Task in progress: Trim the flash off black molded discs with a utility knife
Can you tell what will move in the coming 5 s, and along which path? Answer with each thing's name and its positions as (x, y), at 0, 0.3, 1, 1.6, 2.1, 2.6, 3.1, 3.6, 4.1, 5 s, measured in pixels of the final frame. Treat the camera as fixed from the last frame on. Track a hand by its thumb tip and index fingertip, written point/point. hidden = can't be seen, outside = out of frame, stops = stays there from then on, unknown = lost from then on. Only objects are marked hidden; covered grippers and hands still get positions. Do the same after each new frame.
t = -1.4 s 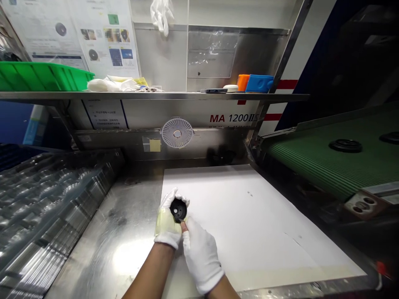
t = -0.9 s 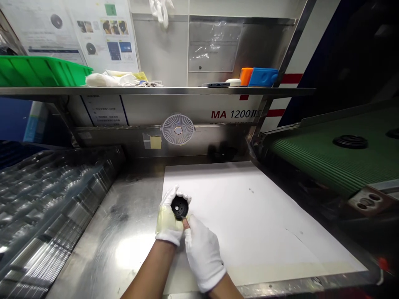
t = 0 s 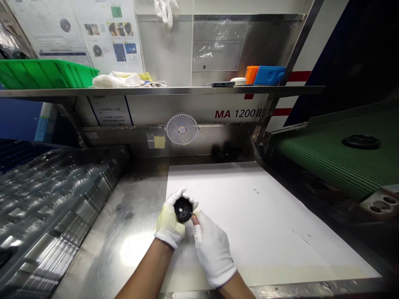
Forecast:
black molded disc: (183, 209) (180, 209) (150, 219) (151, 213) (144, 207) (139, 202) (136, 199) stops
black molded disc: (361, 142) (361, 142) (361, 142) (361, 142) (311, 165) (257, 190) (200, 216) (186, 215) stops
utility knife: (196, 218) (189, 223) (177, 223) (198, 229) (334, 140) (379, 119) (208, 200) (203, 221) (197, 223) (195, 222)
left hand: (182, 193)/(182, 190) (178, 195)/(179, 188) (161, 199)/(166, 194) (161, 189)/(162, 190) (153, 185)/(154, 182) unknown
right hand: (196, 219)/(193, 227) (191, 223)/(188, 230) (177, 225)/(172, 226) (195, 230)/(193, 231) (324, 147)/(325, 144) (374, 124)/(368, 128) (204, 207)/(201, 206) (205, 220)/(203, 228) (200, 225)/(198, 232) (197, 223)/(194, 230)

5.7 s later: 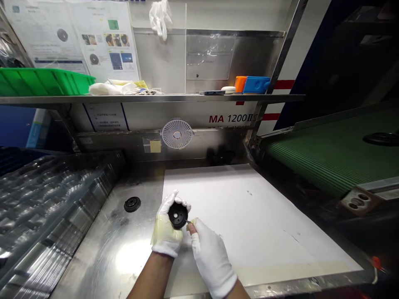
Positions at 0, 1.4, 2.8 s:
utility knife: (191, 225) (186, 232) (193, 232)
right hand: (191, 225)/(193, 238) (189, 233)/(187, 242) (194, 233)/(191, 243)

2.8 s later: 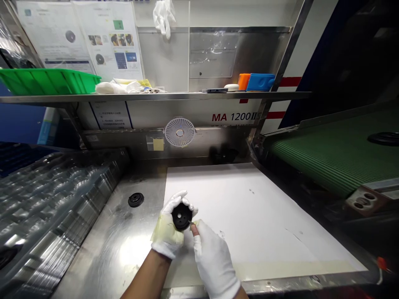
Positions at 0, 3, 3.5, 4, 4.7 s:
black molded disc: (181, 216) (182, 216) (186, 222) (184, 225) (184, 226)
utility knife: (194, 226) hidden (235, 238) (232, 240) (229, 239)
left hand: (180, 198)/(183, 192) (174, 199)/(181, 194) (183, 201)/(184, 197) (180, 207)/(186, 202) (180, 203)/(185, 206)

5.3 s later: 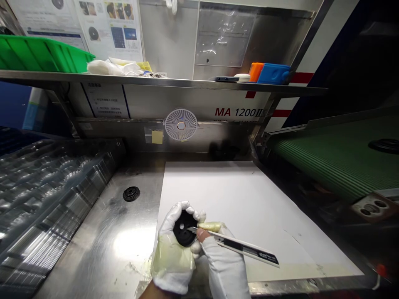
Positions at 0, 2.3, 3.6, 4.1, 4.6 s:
black molded disc: (185, 228) (192, 235) hidden hidden (122, 195)
black molded disc: hidden hidden (221, 146) (217, 150) (165, 247)
utility knife: (233, 245) (247, 252) (228, 144) (220, 151) (177, 260)
left hand: (181, 203)/(185, 208) (196, 225)/(197, 220) unknown
right hand: (198, 225)/(200, 229) (218, 236)/(218, 238) (222, 145)/(223, 144) (213, 153)/(212, 153) (166, 262)/(167, 268)

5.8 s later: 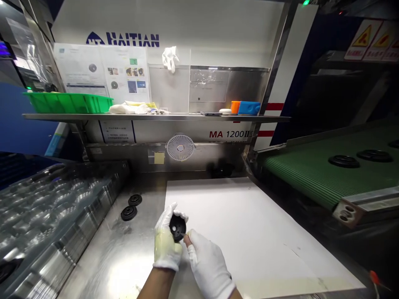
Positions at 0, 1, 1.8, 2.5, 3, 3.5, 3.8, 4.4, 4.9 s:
black molded disc: hidden outside (173, 242) (161, 232) (168, 232) (171, 232) (171, 231) (172, 235) (171, 236)
utility knife: (188, 238) (189, 263) (187, 244) (178, 244) (184, 240) (186, 241) (179, 246) (184, 247) (182, 249)
right hand: (189, 237)/(188, 247) (189, 270)/(187, 278) (187, 246)/(183, 252) (180, 247)/(177, 255) (185, 243)/(182, 249) (188, 245)/(183, 251) (184, 248)/(179, 252) (186, 249)/(181, 253) (185, 252)/(179, 253)

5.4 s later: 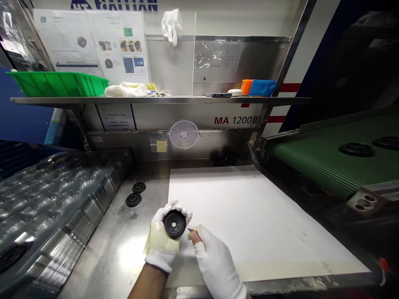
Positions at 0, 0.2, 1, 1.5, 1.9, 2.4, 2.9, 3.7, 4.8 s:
black molded disc: (175, 223) (175, 225) (170, 225) (149, 215) (137, 209) (127, 204) stops
black molded disc: (356, 149) (356, 149) (356, 149) (356, 149) (351, 145) (234, 196) (173, 225) (178, 224) (177, 227)
utility knife: (194, 233) (198, 228) (209, 221) (277, 171) (350, 138) (242, 183) (196, 227) (191, 229) (192, 230)
right hand: (193, 235)/(192, 248) (197, 228)/(199, 239) (210, 229)/(204, 223) (279, 174)/(274, 168) (337, 145)/(345, 143) (236, 184)/(232, 188) (199, 230)/(198, 238) (193, 231)/(191, 240) (194, 232)/(187, 227)

